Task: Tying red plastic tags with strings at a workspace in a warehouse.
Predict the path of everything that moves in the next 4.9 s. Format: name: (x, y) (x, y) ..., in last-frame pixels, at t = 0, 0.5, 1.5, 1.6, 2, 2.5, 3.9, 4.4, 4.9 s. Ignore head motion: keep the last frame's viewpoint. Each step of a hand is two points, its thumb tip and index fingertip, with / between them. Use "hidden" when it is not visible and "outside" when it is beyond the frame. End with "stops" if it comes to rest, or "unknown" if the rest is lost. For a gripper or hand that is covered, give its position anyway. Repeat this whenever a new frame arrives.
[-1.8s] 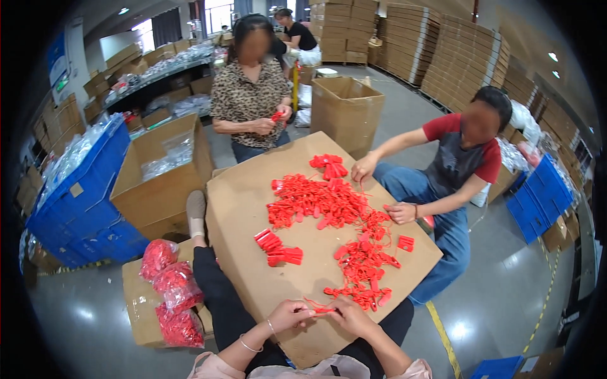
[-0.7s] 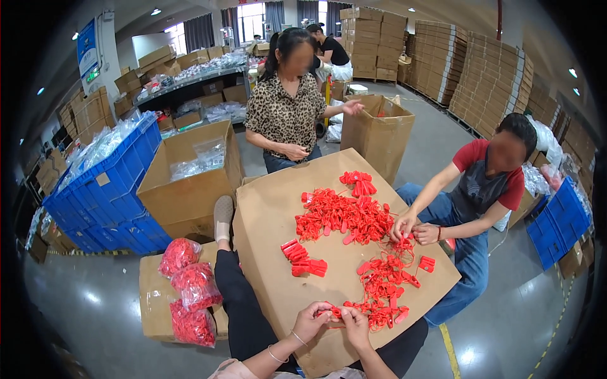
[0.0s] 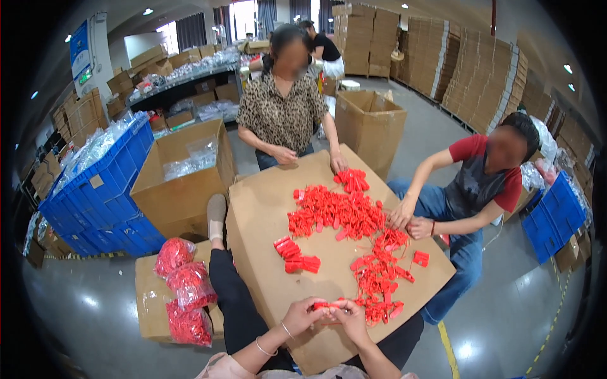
small bunch of red tags: (324, 305) (316, 294) (307, 293) (312, 305) (308, 321) (305, 319) hidden (290, 263) (294, 260)
left hand: (325, 311)/(326, 303) (311, 294)/(314, 288) (298, 292)/(299, 289) (297, 296)/(301, 292) (302, 326)/(307, 320) (301, 323)/(301, 318) (313, 328)/(313, 327) (293, 272)/(286, 261) (291, 268)/(287, 264)
right hand: (333, 308)/(332, 305) (307, 321)/(308, 315) (323, 318)/(317, 311) (329, 310)/(322, 307) (318, 317)/(314, 314) (314, 316)/(313, 312) (269, 355)/(262, 343) (342, 368)/(327, 362) (346, 318)/(346, 314)

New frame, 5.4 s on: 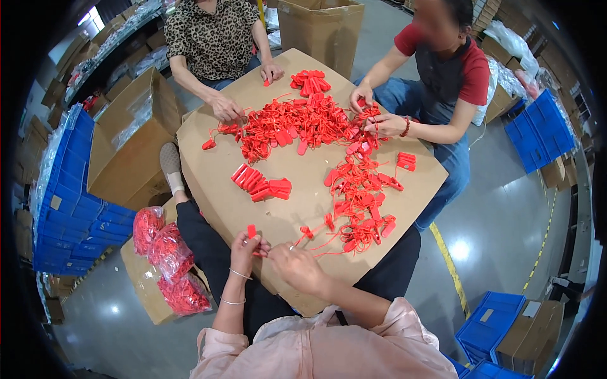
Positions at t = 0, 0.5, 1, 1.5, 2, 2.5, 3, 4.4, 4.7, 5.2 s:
knotted bunch of red tags with strings: (253, 237) (292, 255) (299, 247) (303, 242) (300, 252) (322, 263) (274, 248) (278, 246) stops
left hand: (257, 236)/(258, 236) (294, 243)/(301, 242) (304, 240)/(299, 240) (306, 240)/(301, 238) (302, 249)/(298, 248) (325, 264)/(322, 261) (278, 252)/(277, 251) (274, 248)/(276, 239) stops
right hand: (275, 262)/(278, 258) (266, 304)/(263, 300) (315, 254)/(313, 247) (316, 247)/(317, 242) (332, 209)/(333, 209) (306, 188)/(303, 188) (311, 221)/(312, 219) (290, 245)/(291, 240) stops

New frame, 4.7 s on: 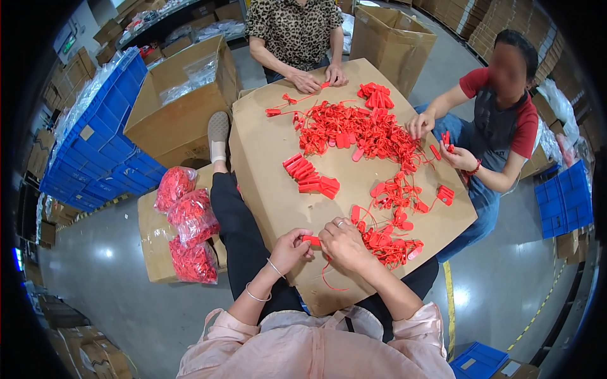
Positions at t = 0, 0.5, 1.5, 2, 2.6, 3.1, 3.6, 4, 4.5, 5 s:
knotted bunch of red tags with strings: (313, 242) (313, 243) (324, 217) (331, 223) (322, 234) (329, 243) (320, 233) (325, 235) (323, 241) (324, 240)
left hand: (308, 242)/(311, 235) (310, 243)/(314, 237) (323, 217)/(326, 203) (321, 225)/(321, 228) (322, 223)/(328, 226) (324, 237)/(327, 241) (317, 220)/(323, 220) (323, 226)/(325, 226) (324, 230)/(325, 228) (324, 232)/(325, 231)
right hand: (326, 242)/(329, 239) (325, 244)/(327, 241) (340, 210)/(336, 211) (359, 203)/(356, 203) (329, 238)/(330, 235) (337, 221)/(335, 220) (331, 229)/(329, 229) (335, 235)/(335, 227) (336, 232)/(337, 228) (333, 234)/(332, 230)

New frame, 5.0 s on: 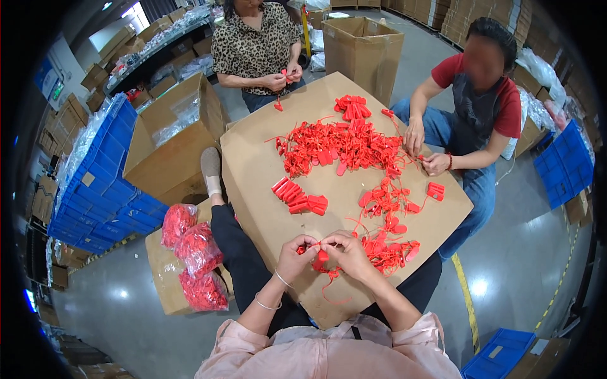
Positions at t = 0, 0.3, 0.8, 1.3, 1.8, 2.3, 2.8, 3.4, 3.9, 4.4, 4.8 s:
knotted bunch of red tags with strings: (318, 255) (314, 253) (319, 257) (316, 260) (318, 272) (328, 283) (314, 260) (322, 248) (321, 251) (315, 249) (300, 242)
left hand: (317, 247)/(317, 246) (315, 244)/(315, 243) (314, 246)/(318, 249) (311, 249)/(317, 253) (311, 253)/(317, 257) (324, 284)/(323, 286) (312, 259)/(314, 258) (320, 249)/(318, 247) (322, 253)/(321, 245) (312, 249)/(311, 244) (299, 244)/(297, 240)
right hand: (326, 247)/(324, 244) (323, 250)/(325, 246) (326, 247)/(324, 244) (328, 257)/(324, 253) (339, 280)/(334, 273) (348, 289)/(340, 285) (348, 271)/(345, 264) (331, 255)/(331, 249) (330, 254)/(329, 248) (316, 260)/(319, 254) (330, 268)/(333, 257)

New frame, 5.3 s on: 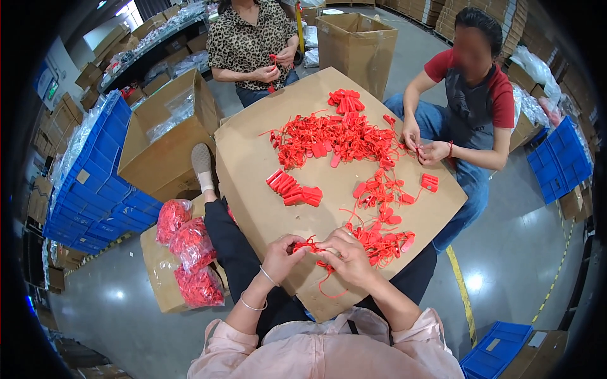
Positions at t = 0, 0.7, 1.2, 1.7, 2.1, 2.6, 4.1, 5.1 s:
knotted bunch of red tags with strings: (305, 246) (326, 268) outside hidden hidden hidden hidden hidden
tangled pile of red tags and strings: (383, 245) (383, 245) (383, 245) (383, 245) (383, 245) (383, 245) (379, 246) (364, 243)
small stack of red tags: hidden hidden hidden hidden hidden hidden (331, 243) (301, 227)
left hand: (305, 248)/(303, 243) (311, 260)/(315, 255) (225, 254)/(224, 250) (210, 253)/(212, 251) (219, 255)/(222, 251) (252, 223)/(245, 214) (338, 248)/(338, 242) (313, 226)/(314, 224)
right hand: (323, 254)/(321, 246) (335, 265)/(329, 270) (346, 38)/(338, 36) (300, 304)/(293, 302) (309, 298)/(302, 296) (305, 308)/(300, 305) (358, 232)/(363, 233) (339, 210)/(335, 214)

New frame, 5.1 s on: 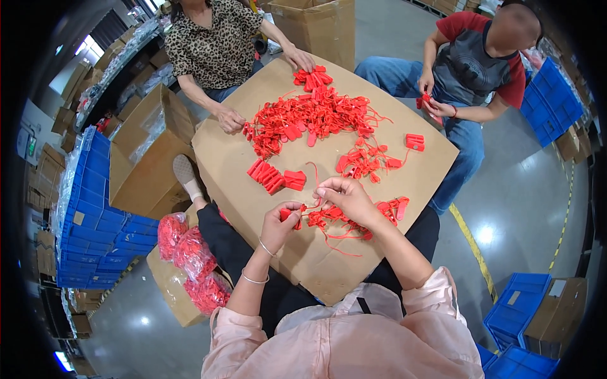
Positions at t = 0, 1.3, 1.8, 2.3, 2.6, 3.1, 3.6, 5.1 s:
tangled pile of red tags and strings: (353, 219) (339, 218) (345, 183) (335, 208) (331, 220) (334, 219) (350, 203) (348, 209)
small stack of red tags: (287, 215) (278, 195) (252, 195) (248, 207) (243, 211) (255, 217) (250, 220) (283, 230)
left hand: (299, 211)/(301, 209) (294, 187)/(295, 185) (269, 186)/(271, 179) (261, 199)/(263, 196) (258, 204)/(260, 200) (268, 210)/(269, 209) (262, 214)/(263, 213) (302, 228)/(301, 227)
right hand: (320, 190)/(319, 195) (336, 198)/(339, 207) (373, 148)/(367, 156) (374, 161)/(369, 170) (310, 227)/(313, 215) (313, 211)/(305, 212) (362, 173)/(350, 172) (353, 194)/(342, 174)

